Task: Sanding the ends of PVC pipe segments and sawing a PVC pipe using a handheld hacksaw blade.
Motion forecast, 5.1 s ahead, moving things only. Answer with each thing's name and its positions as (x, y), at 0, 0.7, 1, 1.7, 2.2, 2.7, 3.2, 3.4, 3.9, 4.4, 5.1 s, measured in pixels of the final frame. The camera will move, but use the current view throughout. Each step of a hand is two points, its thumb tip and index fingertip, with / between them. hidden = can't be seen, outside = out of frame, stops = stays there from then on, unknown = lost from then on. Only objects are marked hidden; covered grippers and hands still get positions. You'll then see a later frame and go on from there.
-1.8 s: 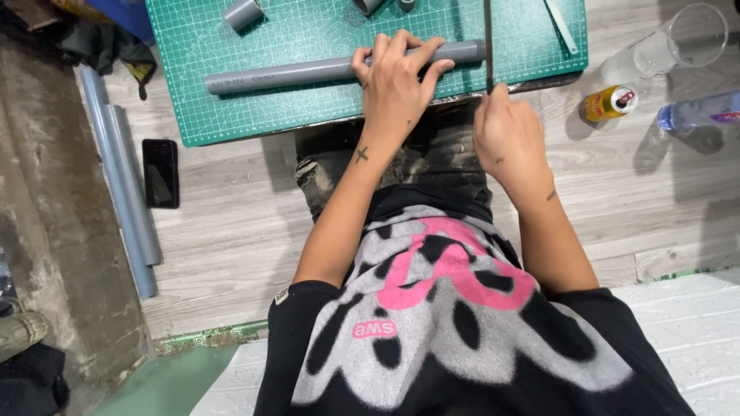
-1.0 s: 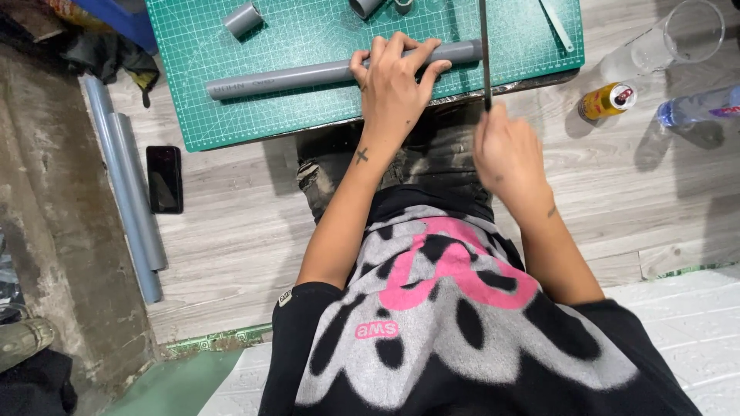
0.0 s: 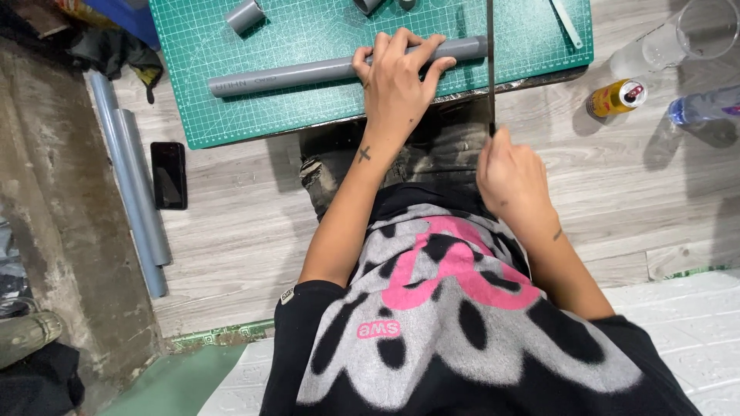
flat metal file with black handle: (491, 79) (493, 73) (493, 52) (493, 72) (488, 93) (489, 94) (489, 94) (487, 92) (487, 94) (487, 99) (493, 69)
right hand: (487, 143)/(499, 148) (490, 138)/(501, 144) (487, 109)/(499, 116) (490, 136)/(501, 141) (487, 165)/(499, 173) (483, 167)/(493, 170) (482, 165)/(491, 171) (479, 166)/(489, 171) (481, 167)/(489, 172) (482, 174)/(489, 177) (488, 136)/(496, 140)

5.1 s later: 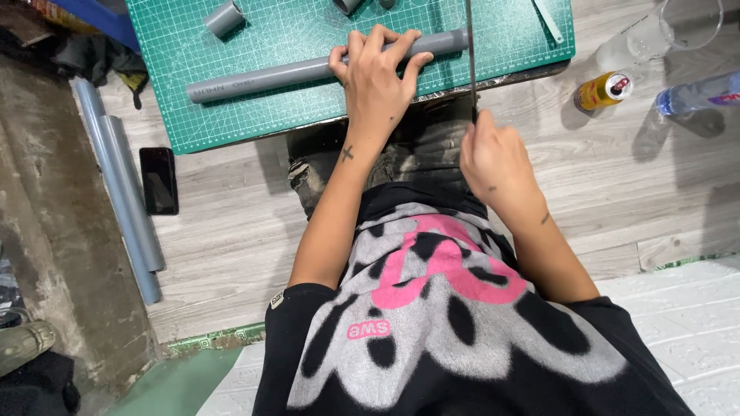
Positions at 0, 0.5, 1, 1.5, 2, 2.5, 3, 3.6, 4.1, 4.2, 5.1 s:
flat metal file with black handle: (472, 65) (467, 38) (467, 30) (466, 68) (462, 81) (472, 80) (468, 76) (467, 66) (465, 78) (467, 83) (474, 77)
right hand: (470, 132)/(478, 136) (462, 87)/(470, 98) (461, 78)/(471, 89) (460, 137)/(469, 137) (456, 156)/(465, 158) (473, 151)/(483, 155) (468, 147)/(474, 150) (464, 136)/(469, 132) (463, 150)/(467, 145) (466, 155)/(473, 158) (482, 151)/(494, 159)

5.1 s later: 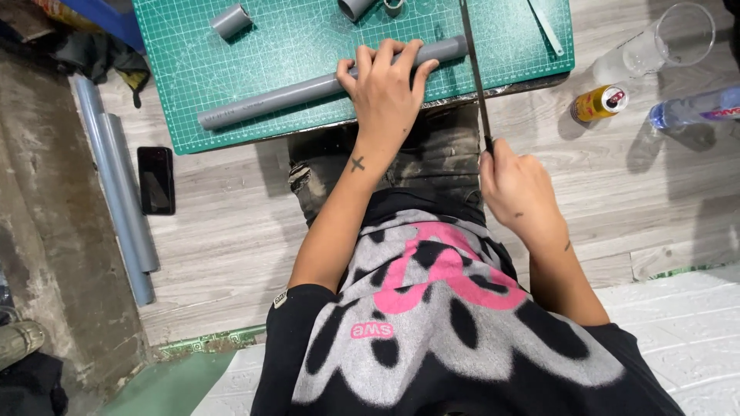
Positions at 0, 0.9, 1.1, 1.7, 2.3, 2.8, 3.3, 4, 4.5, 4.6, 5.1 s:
flat metal file with black handle: (479, 88) (486, 72) (483, 69) (485, 68) (478, 66) (480, 72) (481, 61) (481, 61) (514, 62) (508, 65) (482, 69)
left hand: (432, 60)/(416, 44) (436, 56)/(433, 38) stops
right hand: (485, 159)/(497, 167) (489, 130)/(499, 139) (487, 126)/(496, 137) (486, 122)/(490, 134) (483, 117)/(490, 128) (485, 127)/(493, 135) (487, 114)/(496, 124) (487, 116)/(497, 124) (522, 121)/(527, 131) (511, 122)/(521, 129) (494, 125)/(505, 137)

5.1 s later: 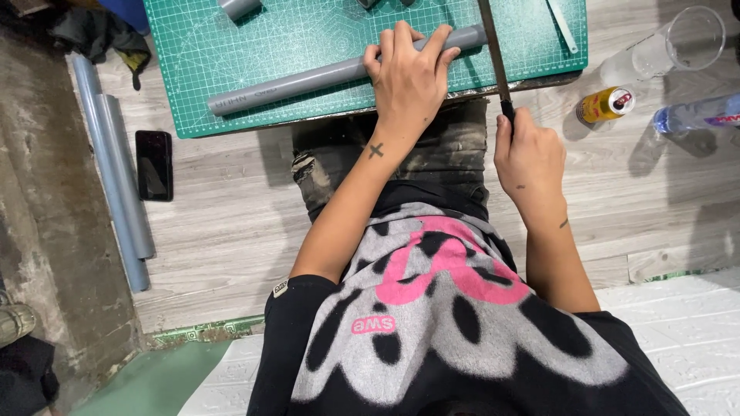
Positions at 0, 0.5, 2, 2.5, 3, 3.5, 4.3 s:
flat metal file with black handle: (496, 61) (492, 56) (489, 33) (487, 25) (493, 53) (490, 76) (491, 39)
right hand: (505, 119)/(515, 132) (497, 120)/(507, 132) (489, 89)/(496, 104) (485, 78)/(494, 95) (493, 113)/(501, 126) (486, 137)/(496, 148) (488, 89)/(497, 103)

